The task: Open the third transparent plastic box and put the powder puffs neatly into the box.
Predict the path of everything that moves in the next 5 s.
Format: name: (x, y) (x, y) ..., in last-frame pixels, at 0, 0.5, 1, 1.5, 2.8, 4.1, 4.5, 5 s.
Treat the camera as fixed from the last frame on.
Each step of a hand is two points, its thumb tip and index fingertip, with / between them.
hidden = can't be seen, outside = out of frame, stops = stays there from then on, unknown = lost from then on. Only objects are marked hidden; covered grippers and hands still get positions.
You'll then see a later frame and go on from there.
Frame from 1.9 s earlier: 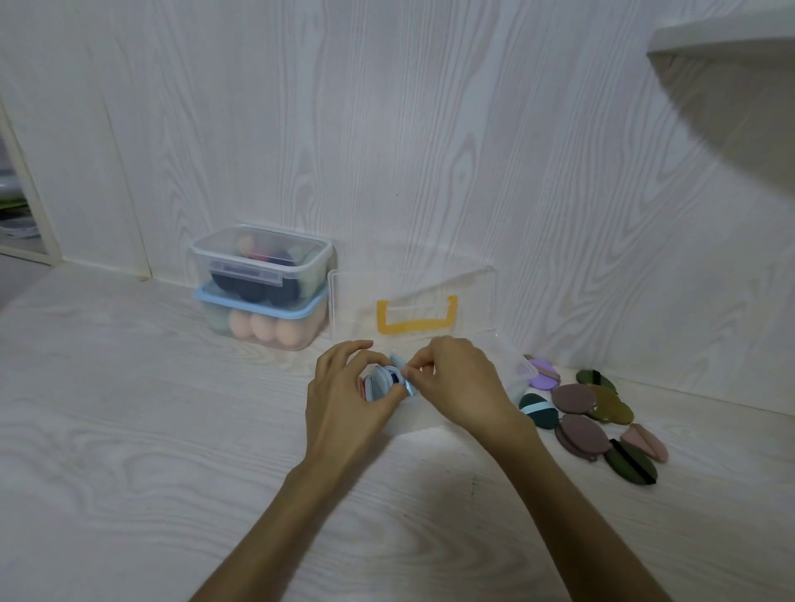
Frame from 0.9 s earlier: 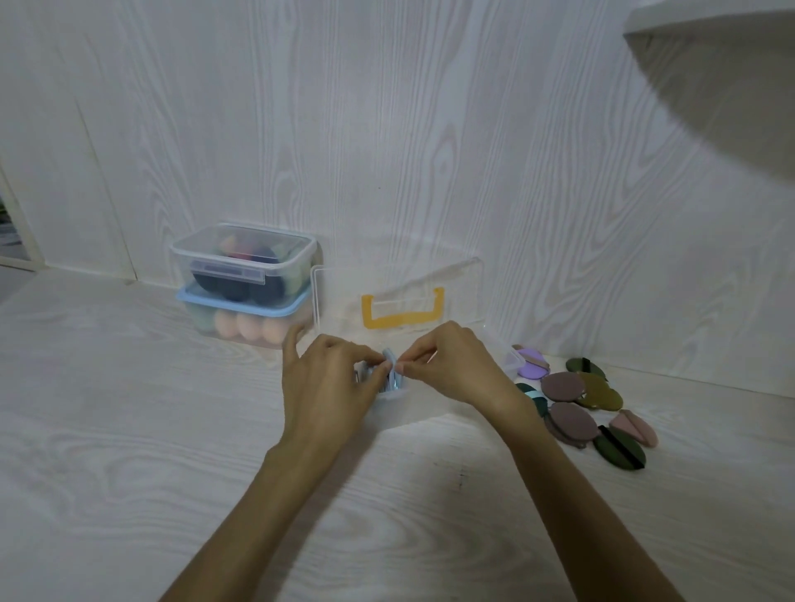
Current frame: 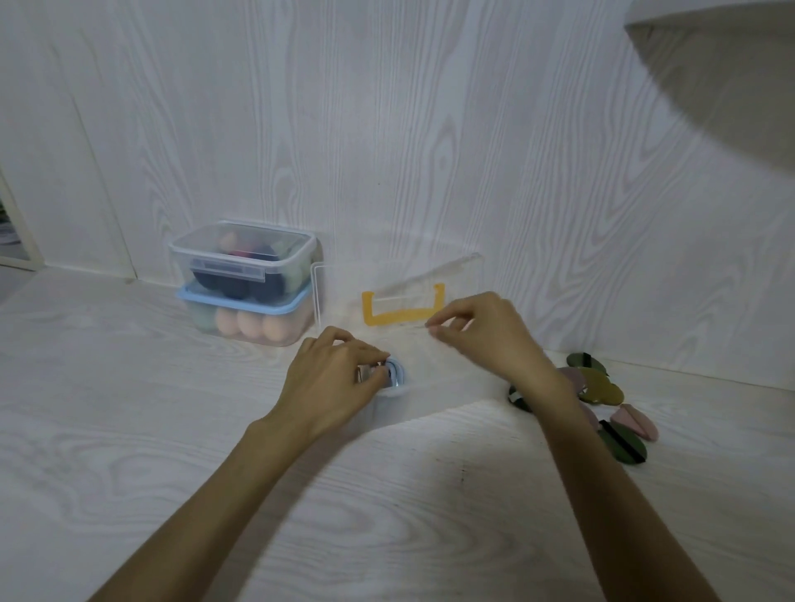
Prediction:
dark teal puff with light blue strap: (518, 398) (518, 398) (538, 399) (456, 339) (409, 373) hidden hidden hidden
dark green puff with black strap: (624, 442) (624, 442) (624, 442) (624, 442) (624, 442) (631, 446) (437, 346) (414, 362)
left hand: (388, 364)/(392, 349) (402, 374)/(397, 354) (406, 373)/(398, 361) (400, 370)/(398, 360) (397, 348)/(408, 358) (406, 363)/(403, 359) (409, 361)/(403, 357) (406, 359)/(396, 352)
right hand: (428, 328)/(423, 326) (543, 371)/(546, 360) (512, 396)/(536, 375) (440, 327)/(447, 318) (412, 369)/(417, 348) (631, 427)/(634, 423) (429, 330)/(432, 335) (411, 347)/(416, 356)

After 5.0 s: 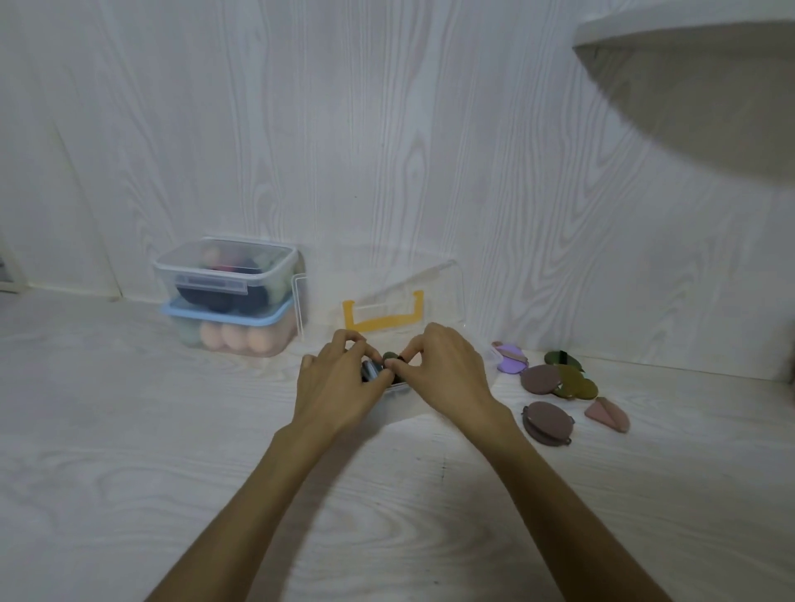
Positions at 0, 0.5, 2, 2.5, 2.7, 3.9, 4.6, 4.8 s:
dark green puff with black strap: (563, 361) (563, 361) (556, 359) (456, 305) (398, 352) (402, 374) hidden hidden
mauve brown round puff: (540, 379) (540, 379) (540, 379) (540, 379) (540, 379) (538, 381) (464, 334) (432, 346)
left hand: (386, 363)/(377, 357) (385, 366)/(380, 362) (392, 369)/(384, 358) (395, 369)/(384, 360) (395, 368)/(379, 354) (397, 361)/(405, 345) (409, 349)/(409, 351) (411, 348)/(401, 326)
right hand: (389, 351)/(395, 359) (397, 375)/(418, 382) (557, 359)/(573, 368) (456, 304)/(464, 288) (394, 351)/(396, 320) (534, 382)/(540, 368) (468, 321)/(469, 311) (430, 340)/(432, 334)

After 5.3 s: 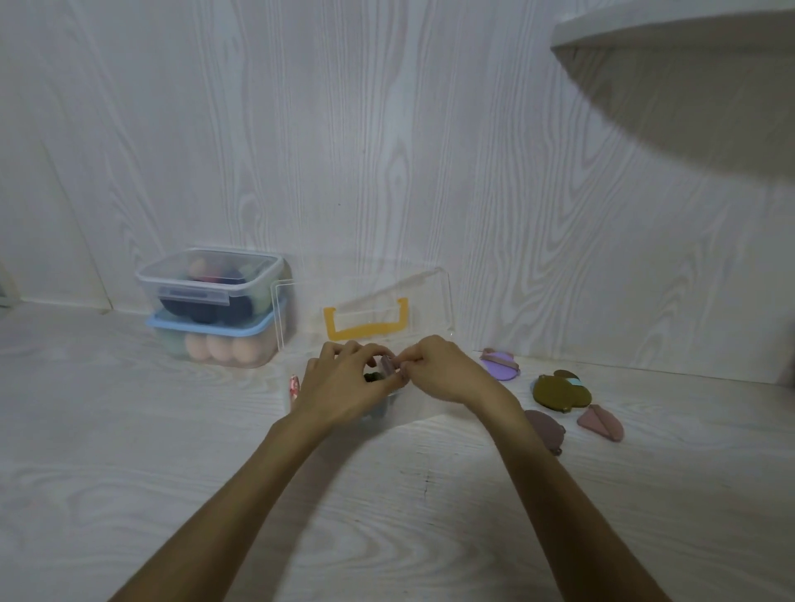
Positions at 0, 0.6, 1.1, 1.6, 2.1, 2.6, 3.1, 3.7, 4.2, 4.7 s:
mauve brown round puff: (547, 428) (538, 429) (420, 326) (395, 366) (395, 370) hidden hidden hidden hidden hidden
dark brown round puff: (518, 438) (518, 438) (518, 438) (518, 438) (518, 438) (529, 427) (474, 438) (470, 320) (404, 362) (400, 373)
right hand: (405, 365)/(393, 373) (545, 440)/(552, 426) (424, 335)/(432, 337) (394, 360)/(415, 377) (423, 371)/(392, 378) (542, 433)/(548, 421) (501, 437)/(516, 418) (474, 323)/(476, 307) (405, 347)/(403, 338) (408, 366)/(396, 364)

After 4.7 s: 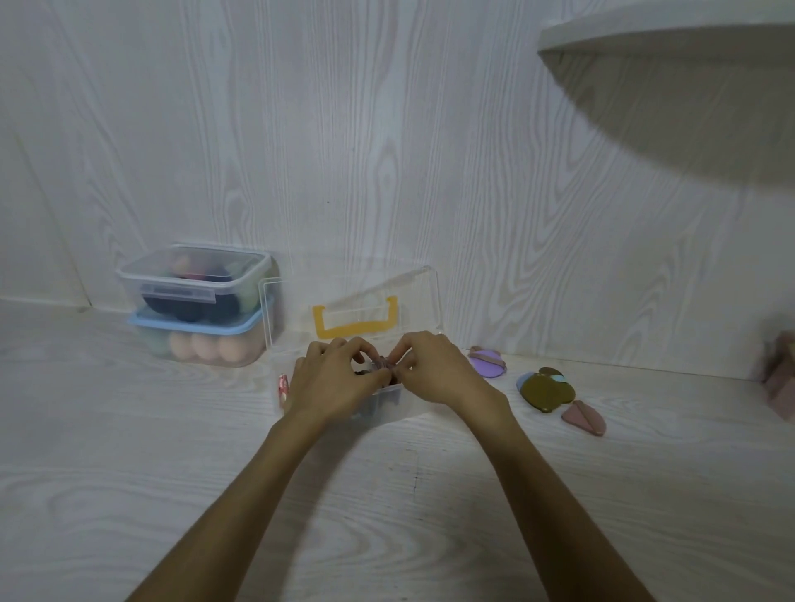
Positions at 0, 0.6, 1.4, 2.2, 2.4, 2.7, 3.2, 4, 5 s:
periwinkle blue round puff: (523, 382) (523, 382) (523, 382) (531, 377) (529, 372) (526, 336) (400, 353) (395, 372) (394, 373)
olive green puff: (540, 391) (540, 391) (540, 391) (518, 388) (513, 383) stops
pink triangular puff: (585, 418) (585, 418) (563, 410) (529, 416) stops
left hand: (393, 362)/(381, 358) (388, 364)/(388, 355) (395, 369)/(386, 360) (389, 366)/(385, 357) (390, 367)/(385, 356) (389, 366)/(385, 354) (390, 365)/(384, 354) (385, 361)/(385, 352) (368, 370)/(394, 360)
right hand: (397, 364)/(385, 362) (457, 312)/(446, 306) (570, 419)/(573, 401) (534, 388)/(540, 401) (522, 366)/(540, 379) (532, 331)/(545, 323) (410, 344)/(403, 326) (395, 359)/(390, 347) (444, 343)/(416, 345)

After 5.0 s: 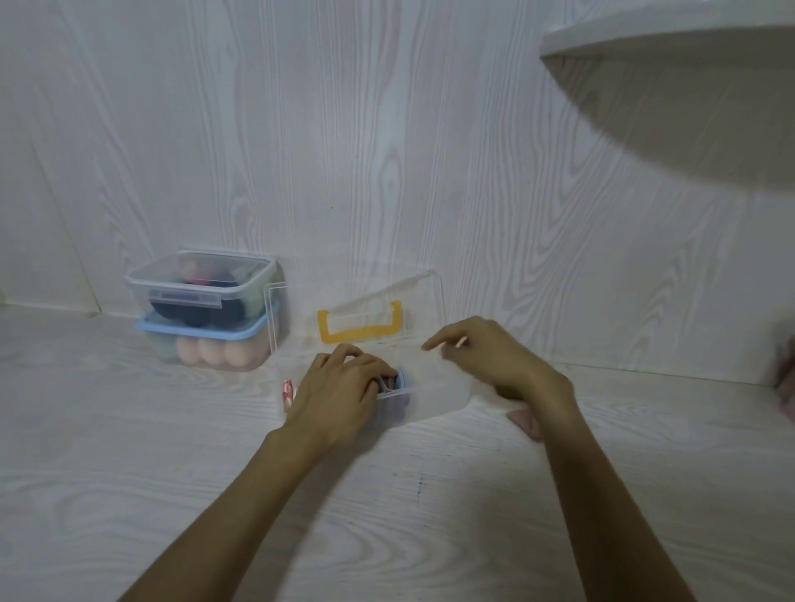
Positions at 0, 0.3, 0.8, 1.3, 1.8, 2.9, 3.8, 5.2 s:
olive green puff: (508, 392) (508, 392) (490, 315) (412, 378) (415, 383) (415, 383) hidden hidden
olive puff with light blue strap: (553, 391) (553, 391) (553, 391) (553, 391) (553, 391) (427, 351) hidden (420, 386)
purple powder puff: (493, 368) (493, 368) (493, 368) (493, 368) (493, 368) (493, 368) (493, 368) (427, 375)
left hand: (372, 374)/(398, 365) (384, 349)/(399, 348) (400, 366)/(411, 369) (392, 364)/(410, 350) (418, 375)/(409, 372) (414, 374)/(406, 368) (421, 378)/(414, 371) (414, 367)/(411, 364)
right hand: (448, 347)/(420, 349) (533, 370)/(535, 363) (491, 326)/(495, 313) (412, 376)/(434, 390) (549, 363)/(556, 363) (422, 330)/(436, 340) (463, 317)/(454, 336) (423, 369)/(419, 360)

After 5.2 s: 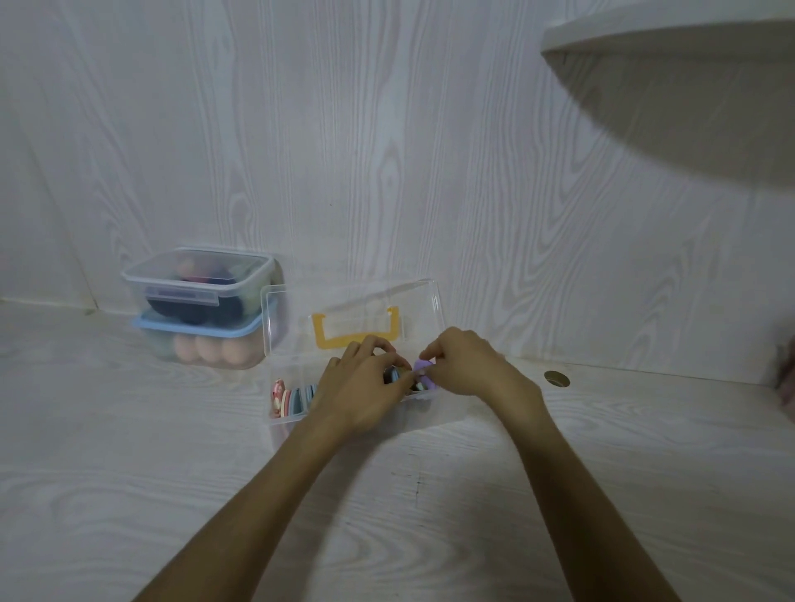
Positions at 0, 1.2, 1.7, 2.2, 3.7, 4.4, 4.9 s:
pink triangular puff: hidden (530, 421) (497, 371) (435, 378) hidden (441, 381) (441, 381)
pink triangular puff: (488, 357) (488, 357) hidden hidden (446, 374) (450, 379) (450, 383)
left hand: (413, 366)/(409, 363) (418, 360)/(421, 345) (423, 364)/(426, 379) (425, 363)/(436, 347) (421, 359)/(433, 365) (343, 323)/(358, 301) (264, 319)/(290, 327)
right hand: (421, 368)/(418, 358) (531, 422)/(538, 400) (505, 358)/(502, 347) (440, 375)/(438, 357) (441, 352)/(456, 359) (448, 374)/(456, 366) (445, 306)/(421, 324)

